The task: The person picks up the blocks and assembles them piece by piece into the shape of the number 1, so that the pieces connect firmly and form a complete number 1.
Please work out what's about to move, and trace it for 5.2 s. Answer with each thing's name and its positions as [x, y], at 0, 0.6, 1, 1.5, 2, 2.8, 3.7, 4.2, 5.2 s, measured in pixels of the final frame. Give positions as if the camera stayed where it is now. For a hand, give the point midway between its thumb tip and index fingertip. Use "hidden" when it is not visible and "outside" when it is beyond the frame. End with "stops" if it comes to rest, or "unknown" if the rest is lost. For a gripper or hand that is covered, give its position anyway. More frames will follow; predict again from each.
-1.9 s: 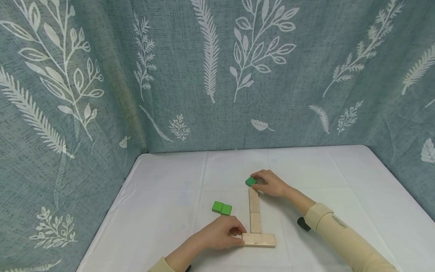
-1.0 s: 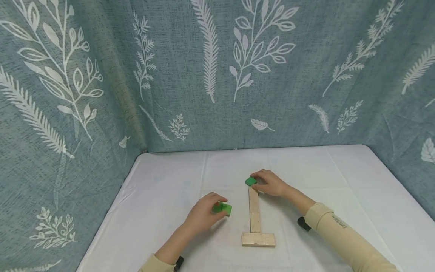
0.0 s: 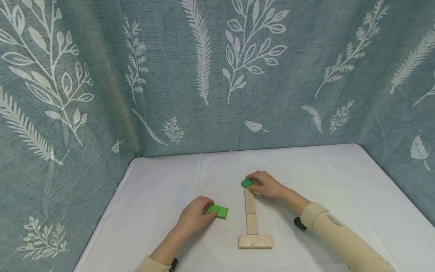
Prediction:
light green square block: [213, 209] [213, 208] [213, 208] [212, 208] [212, 206] [221, 194] [234, 185] stops
left hand: [207, 207] [206, 206] [206, 207] [205, 206] [205, 204] [214, 192] [225, 183] stops

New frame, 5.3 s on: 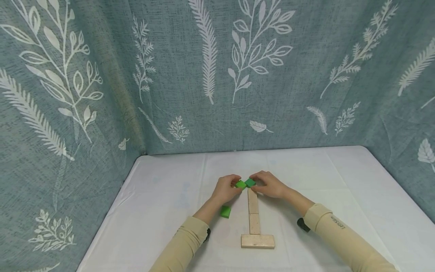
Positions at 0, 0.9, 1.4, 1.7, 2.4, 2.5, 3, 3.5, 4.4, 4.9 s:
light green square block: [226, 212] [226, 212] [226, 212] [226, 212] [226, 211] [226, 211] [226, 210] [227, 209] [227, 202] [230, 198]
left hand: [233, 182] [228, 183] [223, 188] [221, 192] [221, 204] [221, 205] [220, 208] [221, 206] [222, 199] [223, 194]

